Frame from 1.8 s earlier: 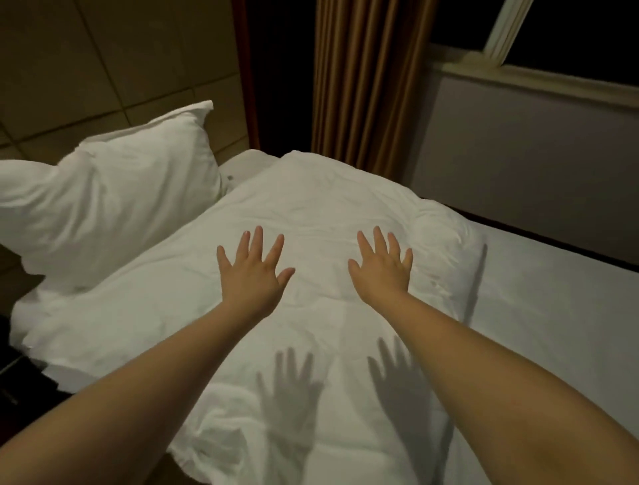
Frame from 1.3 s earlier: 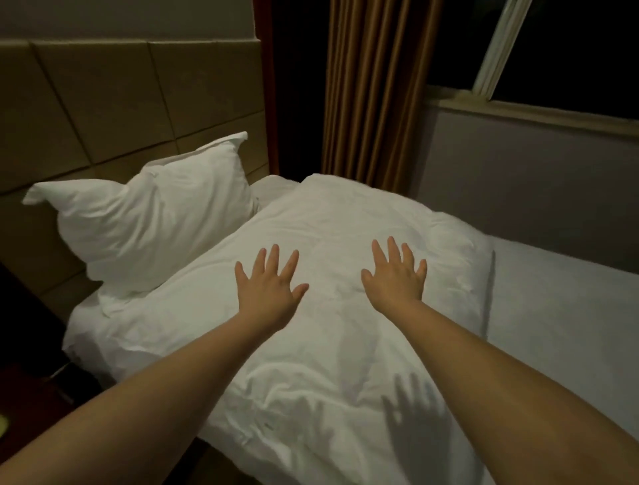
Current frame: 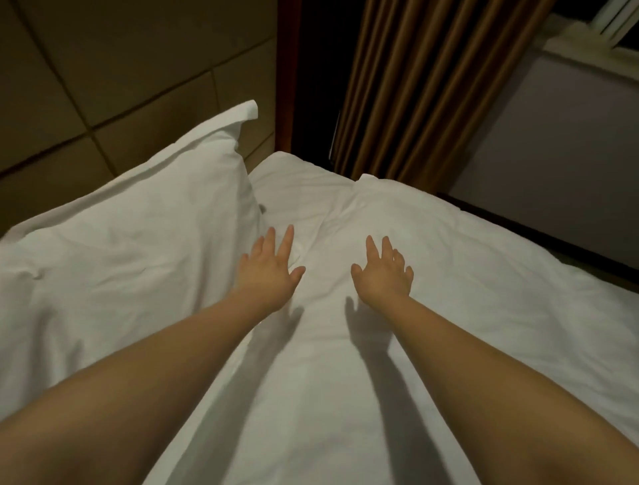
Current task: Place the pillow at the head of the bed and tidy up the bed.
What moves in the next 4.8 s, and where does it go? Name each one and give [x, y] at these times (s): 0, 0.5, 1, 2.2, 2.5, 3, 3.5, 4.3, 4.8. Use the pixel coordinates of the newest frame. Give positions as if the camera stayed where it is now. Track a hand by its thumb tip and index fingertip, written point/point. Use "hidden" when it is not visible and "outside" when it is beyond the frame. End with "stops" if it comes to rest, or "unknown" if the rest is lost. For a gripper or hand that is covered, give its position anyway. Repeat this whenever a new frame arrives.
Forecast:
white folded duvet: [399, 360] [399, 360] [429, 302] [432, 364] [432, 364] [432, 364] [432, 364] [413, 429] outside
left hand: [303, 260]/[288, 220] [343, 208]/[324, 197] [363, 209]/[347, 218] [353, 249]/[348, 237] [350, 258]/[344, 240] [317, 347]/[316, 327] [215, 456]/[198, 414] outside outside
right hand: [358, 262]/[372, 234] [368, 191]/[385, 180] [381, 190]/[386, 198] [390, 201]/[402, 190] [392, 264]/[405, 251] [400, 406]/[408, 399] [250, 442]/[272, 403] outside outside

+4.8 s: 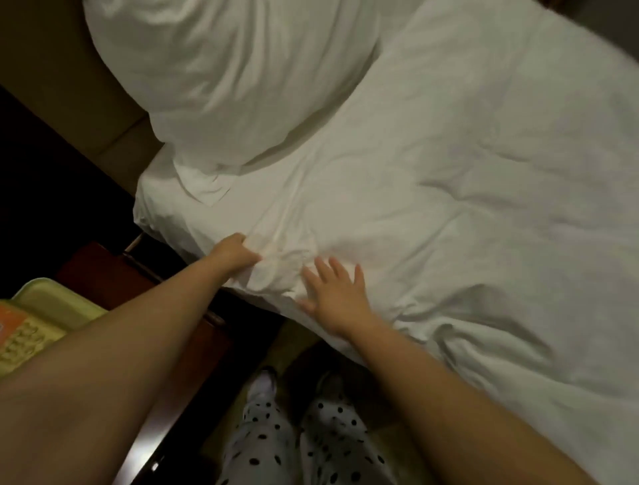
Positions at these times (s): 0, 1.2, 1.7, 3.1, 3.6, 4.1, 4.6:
white folded duvet: [489, 180] [629, 370] [596, 365] outside outside outside outside
left hand: [267, 253]/[254, 240] outside/[618, 484] outside/[624, 443] outside outside outside outside
right hand: [297, 292]/[303, 255] outside outside outside outside outside outside

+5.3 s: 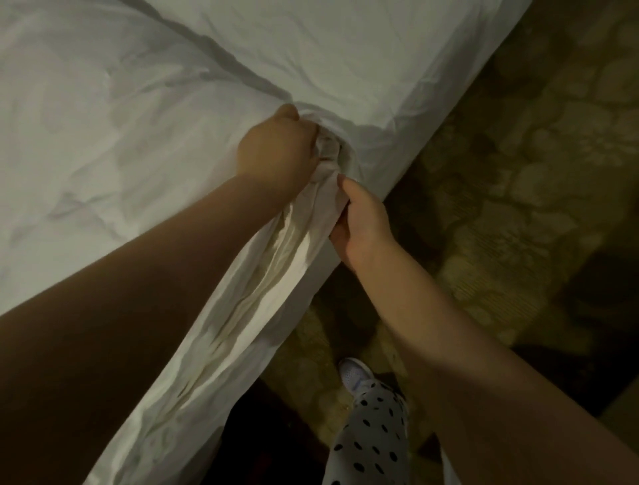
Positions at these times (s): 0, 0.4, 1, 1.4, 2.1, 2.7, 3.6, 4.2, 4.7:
white folded duvet: [125, 150] [111, 140] [125, 145] [138, 121] [171, 179] [177, 213] [181, 230] [186, 229] [192, 229]
left hand: [313, 137]/[302, 132] [312, 137]/[308, 135] [316, 159]/[318, 139] [308, 139]/[307, 131] [277, 115]/[305, 116] [340, 141]/[322, 117] [335, 137]/[325, 143] [339, 134]/[328, 134] [340, 166]/[339, 138]
right hand: [335, 178]/[322, 180] [334, 135]/[320, 130] [334, 186]/[316, 184] [341, 162]/[343, 150] [311, 132]/[313, 126] [327, 115]/[332, 123] [338, 142]/[350, 143] [333, 131]/[350, 135] [346, 130]/[356, 134]

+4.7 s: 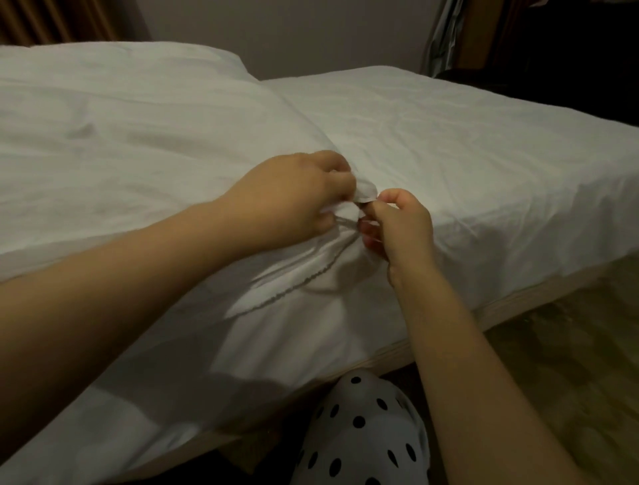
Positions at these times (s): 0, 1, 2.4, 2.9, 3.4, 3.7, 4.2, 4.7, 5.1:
white folded duvet: [130, 135] [103, 135] [104, 133] [83, 130] [91, 126] [143, 126] [126, 122] [100, 128] [86, 123]
left hand: [337, 209]/[353, 186] [335, 186]/[341, 188] [337, 169]/[349, 169] [342, 165]/[350, 166] [345, 152]/[356, 153] [341, 169]/[355, 162] [346, 152]/[353, 150] [353, 170]/[358, 174] [352, 160]/[357, 163]
right hand: [364, 205]/[372, 205] [376, 202]/[375, 202] [361, 225]/[372, 238] [308, 216]/[303, 246] [413, 246]/[397, 270] [362, 233]/[351, 242] [376, 219]/[368, 227] [312, 252]/[310, 282] [281, 235]/[274, 252]

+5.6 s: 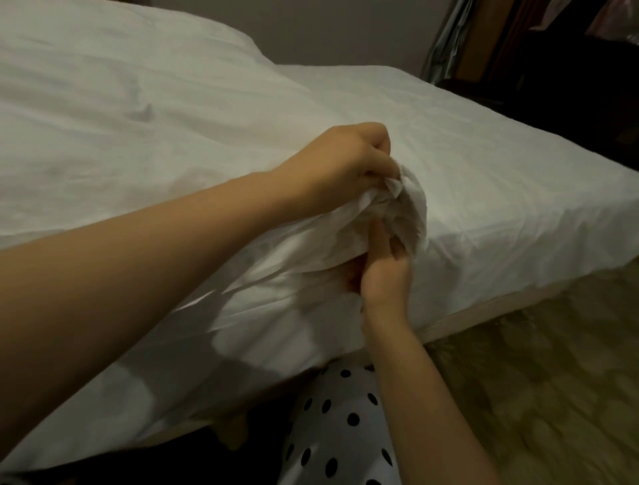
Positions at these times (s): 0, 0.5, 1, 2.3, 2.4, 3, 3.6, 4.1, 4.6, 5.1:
white folded duvet: [150, 110] [164, 108] [152, 106] [176, 115] [182, 108] [170, 126] [180, 135] [126, 138] [30, 132] outside
left hand: [396, 180]/[393, 182] [405, 190]/[399, 190] [348, 237]/[395, 177] [381, 201]/[411, 169] [413, 185]/[439, 144] [359, 251]/[354, 230] [320, 262]/[303, 238] [259, 242]/[241, 226] [189, 237]/[164, 209] outside
right hand: [369, 214]/[354, 227] [420, 223]/[403, 245] [387, 229]/[394, 235] [375, 203]/[405, 198] [405, 178]/[430, 188] [412, 249]/[406, 249] [403, 245]/[415, 248] [342, 225]/[311, 194] [220, 285]/[199, 237] [67, 230]/[91, 241]

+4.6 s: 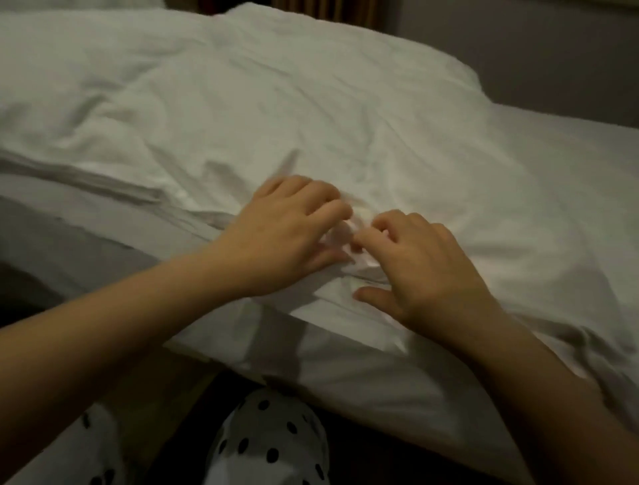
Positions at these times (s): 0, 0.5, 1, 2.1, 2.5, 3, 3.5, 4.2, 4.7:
white folded duvet: [290, 135] [191, 114] [135, 92] [116, 102] [94, 105] [123, 113] [130, 122] [125, 110] [147, 113]
left hand: [347, 246]/[339, 215] [184, 188]/[193, 182] [189, 138]/[190, 127] [120, 184]/[121, 170] [81, 191]/[92, 182] [119, 223]/[130, 203] [144, 243]/[140, 208] [65, 179]/[72, 168] [62, 187]/[79, 179]
right hand: [349, 294]/[353, 248] [281, 210]/[290, 223] [266, 239]/[263, 239] [180, 243]/[196, 227] [201, 208]/[200, 220] [220, 253]/[220, 227] [183, 283]/[206, 225] [261, 237]/[269, 210] [279, 250]/[282, 237]

